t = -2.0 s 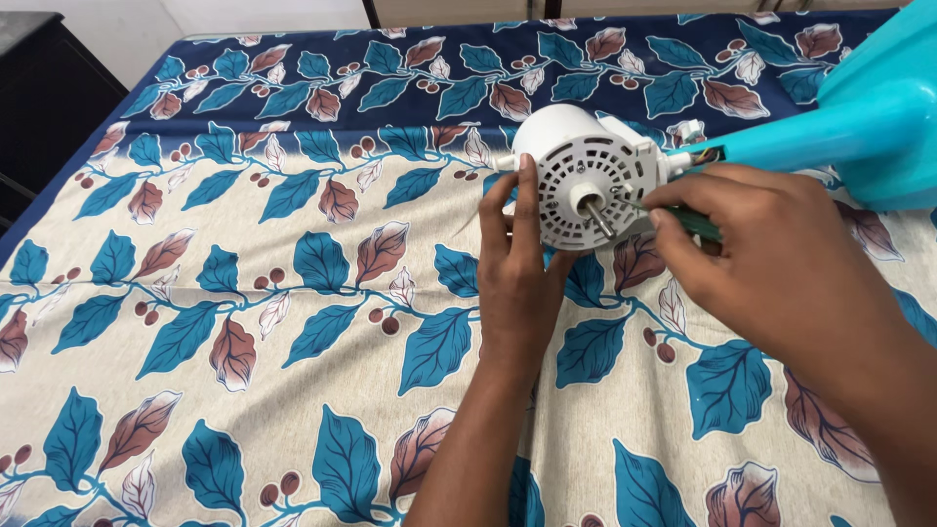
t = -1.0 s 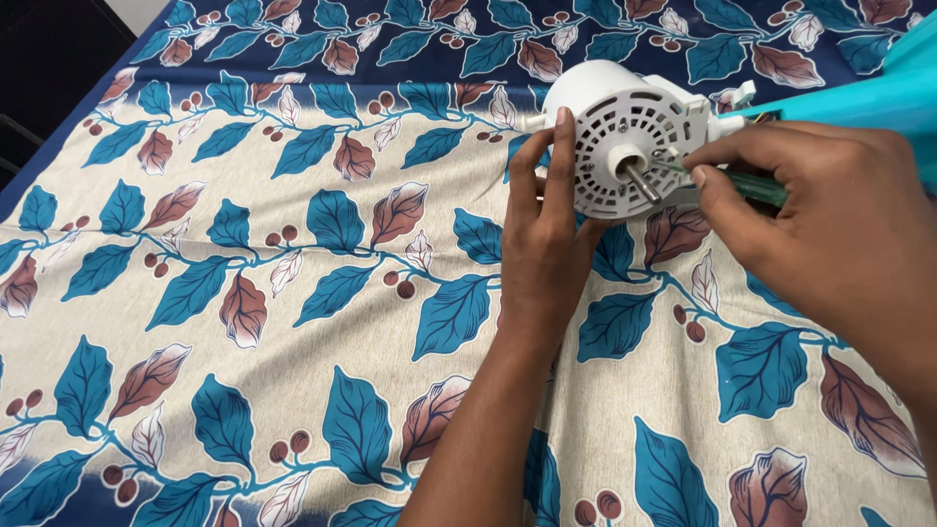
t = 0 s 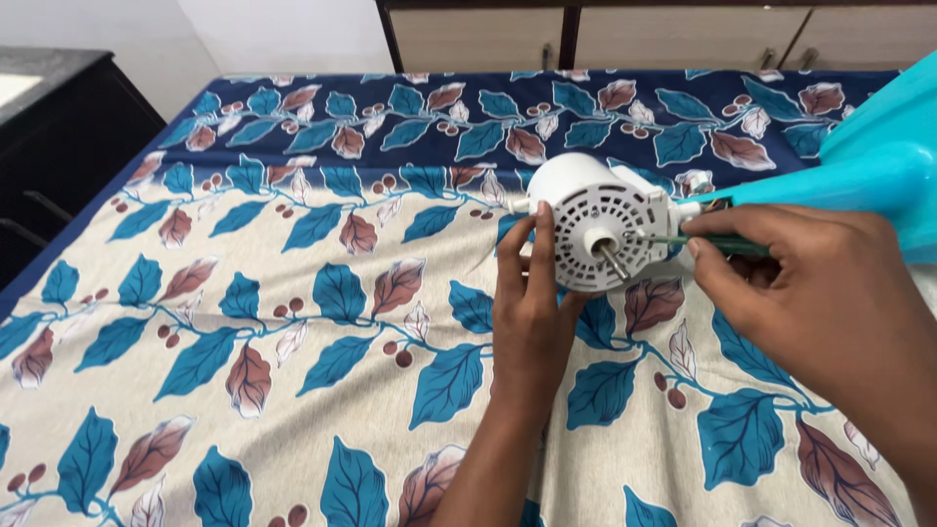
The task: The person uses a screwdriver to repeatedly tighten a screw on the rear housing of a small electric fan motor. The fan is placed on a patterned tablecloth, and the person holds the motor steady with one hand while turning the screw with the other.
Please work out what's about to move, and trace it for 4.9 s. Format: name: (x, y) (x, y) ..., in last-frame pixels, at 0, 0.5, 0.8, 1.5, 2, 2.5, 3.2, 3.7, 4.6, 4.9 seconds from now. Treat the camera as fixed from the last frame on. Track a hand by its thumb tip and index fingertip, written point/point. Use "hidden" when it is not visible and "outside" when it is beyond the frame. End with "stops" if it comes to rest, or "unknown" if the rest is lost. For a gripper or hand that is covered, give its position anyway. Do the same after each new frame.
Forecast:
green-handled screwdriver: (709, 242) (705, 246) (692, 243) (663, 246) (662, 251) (674, 260) (668, 257) (668, 253) (659, 253) (654, 249)
right hand: (696, 253)/(698, 224) (690, 256)/(699, 231) (692, 258)/(687, 232) (686, 279)/(675, 244) (672, 277)/(679, 252) (666, 275)/(674, 244) (662, 279)/(675, 249) (669, 272)/(681, 257) (662, 273)/(676, 251) (665, 278)/(675, 250)

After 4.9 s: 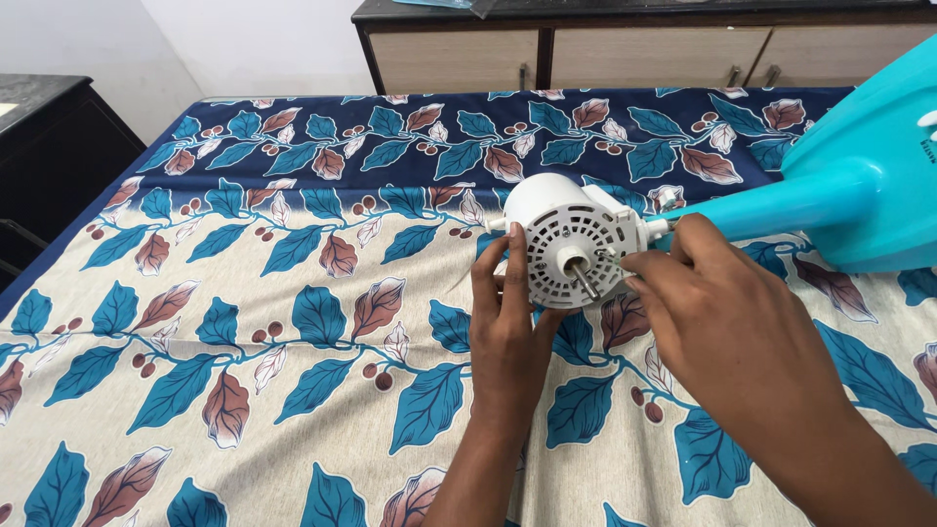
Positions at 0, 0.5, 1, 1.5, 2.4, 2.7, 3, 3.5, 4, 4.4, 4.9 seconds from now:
green-handled screwdriver: (624, 266) (628, 270) (640, 271) (645, 272) (651, 275) (651, 279) (649, 280) (648, 282) (649, 282) (639, 275) (639, 274)

